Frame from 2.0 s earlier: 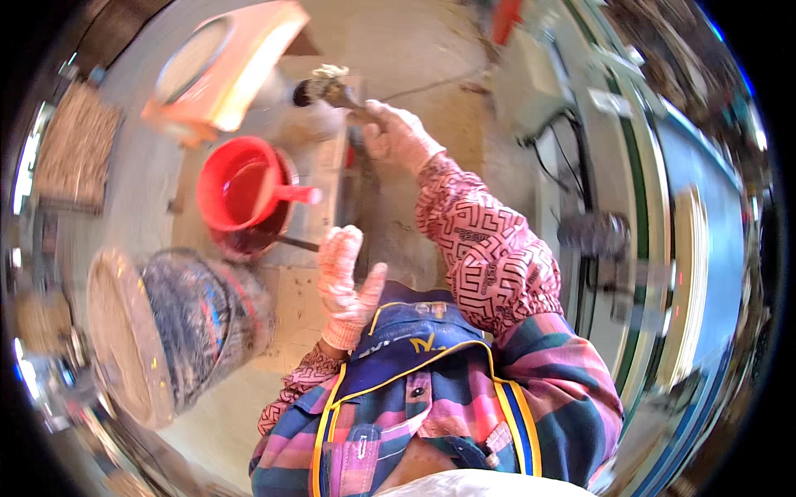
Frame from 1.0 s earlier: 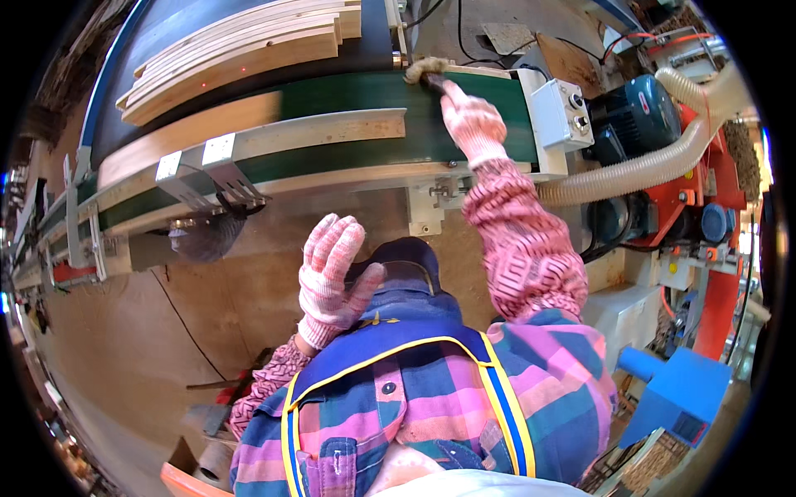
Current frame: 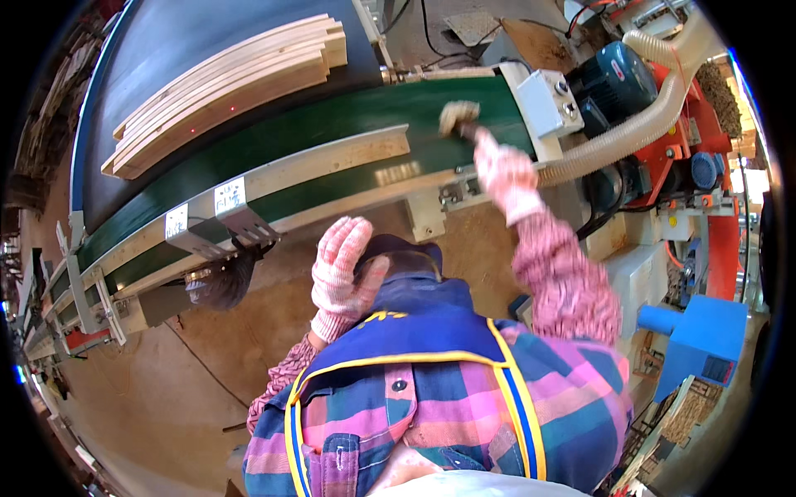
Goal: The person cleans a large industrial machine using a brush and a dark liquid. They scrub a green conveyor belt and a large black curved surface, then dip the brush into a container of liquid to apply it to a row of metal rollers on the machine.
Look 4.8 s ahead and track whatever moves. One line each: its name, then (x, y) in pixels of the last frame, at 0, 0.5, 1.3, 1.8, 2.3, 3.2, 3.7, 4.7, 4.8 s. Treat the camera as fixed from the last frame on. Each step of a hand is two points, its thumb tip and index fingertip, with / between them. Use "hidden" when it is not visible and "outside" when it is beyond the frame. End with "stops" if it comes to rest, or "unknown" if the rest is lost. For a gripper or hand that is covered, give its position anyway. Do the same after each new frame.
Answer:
wooden-handled brush with frayed bristles: (466, 128) (470, 95) (442, 132) (447, 99) (426, 92) (414, 115) (488, 98) (488, 120) (477, 129)
left hand: (384, 260)/(375, 226) (412, 260)/(412, 225) (385, 262)/(376, 229) (373, 257)/(365, 225) (378, 247)/(366, 215) (410, 238)/(404, 208) (387, 258)/(377, 232) (412, 259)/(418, 230) (416, 262)/(422, 233)
right hand: (472, 142)/(471, 130) (476, 119)/(481, 108) (458, 142)/(443, 121) (471, 114)/(458, 96) (455, 99)/(441, 91) (464, 117)/(448, 104) (491, 109)/(474, 97) (494, 132)/(494, 121) (486, 141)/(484, 127)

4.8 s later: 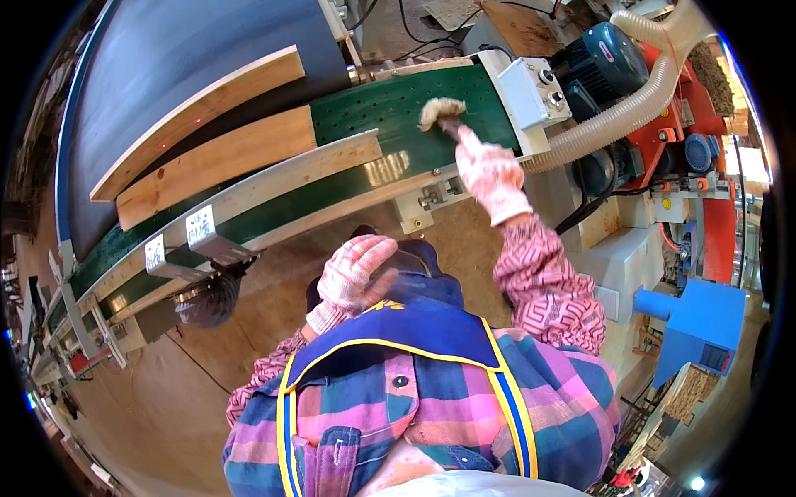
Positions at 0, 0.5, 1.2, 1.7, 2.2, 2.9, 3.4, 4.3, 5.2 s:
wooden-handled brush with frayed bristles: (449, 124) (483, 93) (415, 119) (473, 99) (399, 123) (395, 108) (474, 87) (466, 81) (467, 87)
left hand: (392, 272)/(394, 244) (373, 272)/(372, 247) (372, 276)/(372, 250) (369, 284)/(368, 258) (367, 286)/(367, 262) (363, 290)/(359, 266) (364, 286)/(360, 262) (369, 287)/(369, 262) (370, 283)/(371, 258)
right hand: (459, 136)/(457, 121) (486, 107)/(480, 94) (457, 125)/(455, 121) (461, 113)/(461, 104) (434, 129)/(435, 119) (427, 119)/(426, 113) (470, 104)/(461, 92) (467, 99)/(460, 94) (474, 102)/(472, 106)

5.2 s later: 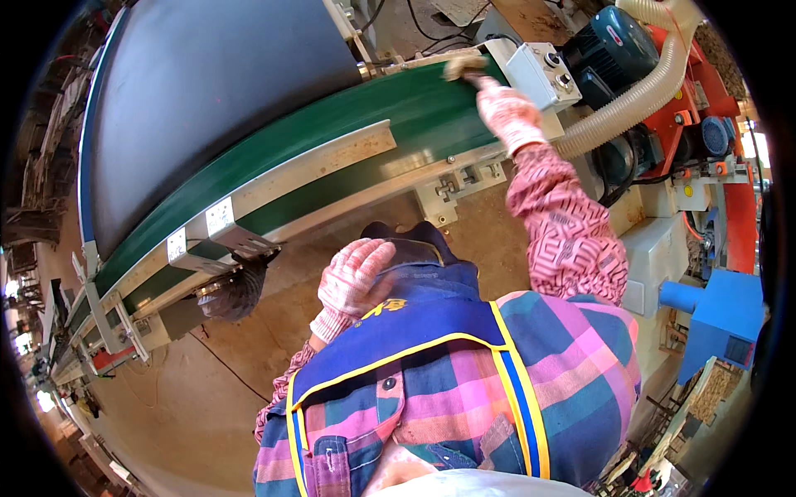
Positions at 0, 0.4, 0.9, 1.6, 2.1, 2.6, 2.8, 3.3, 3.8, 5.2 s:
wooden-handled brush with frayed bristles: (473, 77) (478, 80) (408, 108) (456, 84) (455, 98) (451, 87) (440, 114) (488, 73) (420, 119) (425, 86)
right hand: (480, 91)/(480, 95) (481, 89)/(470, 84) (439, 118)/(434, 111) (468, 95)/(464, 91) (467, 99)/(459, 94) (469, 103)/(462, 95) (468, 117)/(460, 97) (488, 93)/(484, 84) (454, 121)/(455, 109) (451, 98)/(444, 91)

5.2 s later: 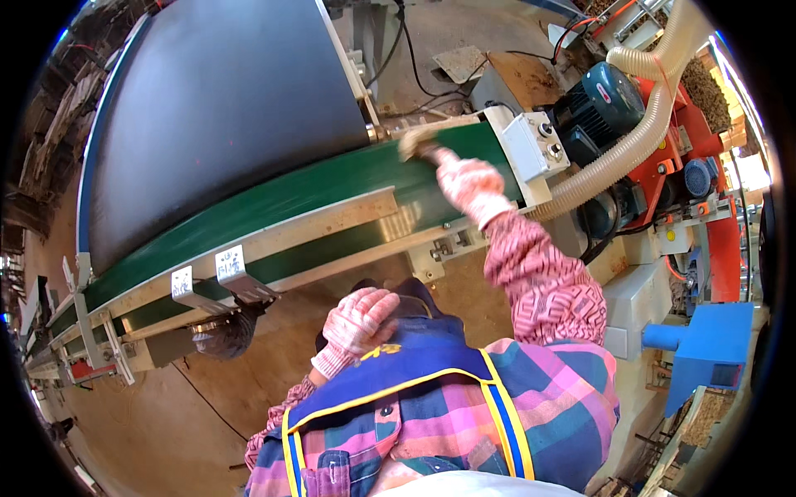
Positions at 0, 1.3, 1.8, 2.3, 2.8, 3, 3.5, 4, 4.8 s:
wooden-handled brush with frayed bristles: (427, 152) (442, 171) (479, 163) (433, 151) (484, 154) (491, 151) (410, 176) (497, 184) (595, 210)
left hand: (388, 324)/(392, 299) (391, 322)/(394, 296) (385, 331)/(386, 306) (390, 329)/(391, 305) (381, 329)/(379, 305) (385, 333)/(387, 309) (382, 344)/(384, 321) (398, 348)/(400, 326) (575, 260)/(585, 244)
right hand: (450, 165)/(444, 157) (459, 188)/(456, 181) (486, 173)/(483, 172) (447, 164)/(447, 161) (482, 170)/(480, 163) (492, 165)/(488, 155) (441, 173)/(436, 163) (523, 218)/(504, 214) (606, 226)/(592, 226)

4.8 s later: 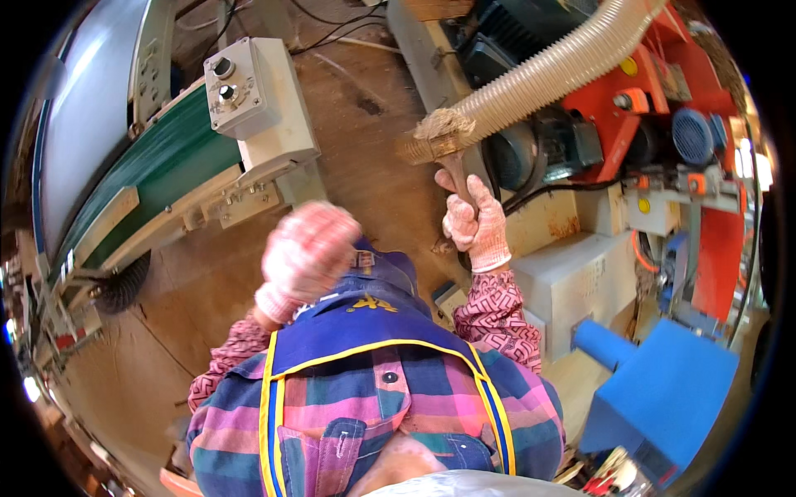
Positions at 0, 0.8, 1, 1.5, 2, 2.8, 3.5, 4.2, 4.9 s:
wooden-handled brush with frayed bristles: (450, 154) (394, 58) (374, 30) outside outside outside outside outside outside
left hand: (336, 246)/(346, 222) (239, 60)/(197, 40) (197, 75)/(154, 72) (138, 25)/(121, 13) outside outside outside outside outside
right hand: (470, 181)/(446, 180) (402, 61)/(408, 76) (383, 33)/(390, 45) outside outside outside outside outside outside

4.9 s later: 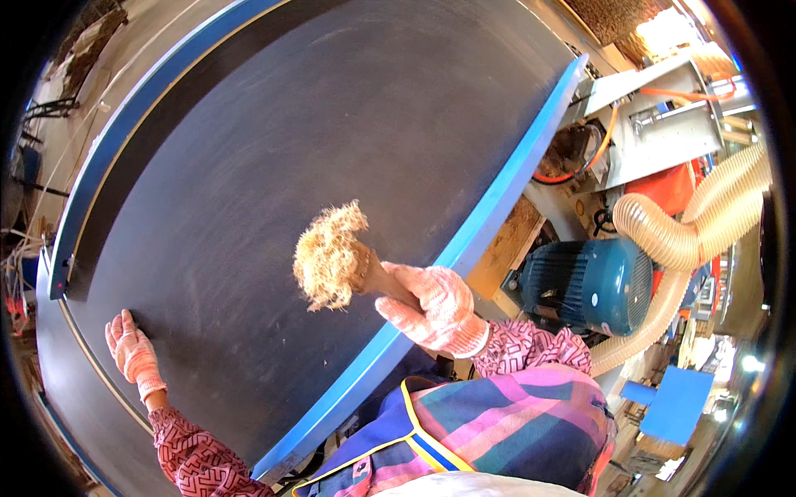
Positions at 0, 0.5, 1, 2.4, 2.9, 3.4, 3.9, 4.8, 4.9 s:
wooden-handled brush with frayed bristles: (361, 271) (352, 225) (541, 67) (523, 47) (520, 45) (522, 63) (522, 42) (524, 40) (529, 55)
left hand: (131, 330)/(122, 310) (131, 310)/(121, 293) (232, 285)/(215, 249) (352, 244)/(327, 191) (352, 240)/(327, 188) unknown
right hand: (379, 306)/(386, 268) (374, 271)/(382, 237) (545, 100)/(555, 82) (533, 59)/(526, 52) (535, 63)/(527, 54) (536, 70)/(523, 61) (531, 57)/(520, 47) (538, 49)/(533, 44) (537, 59)/(528, 53)

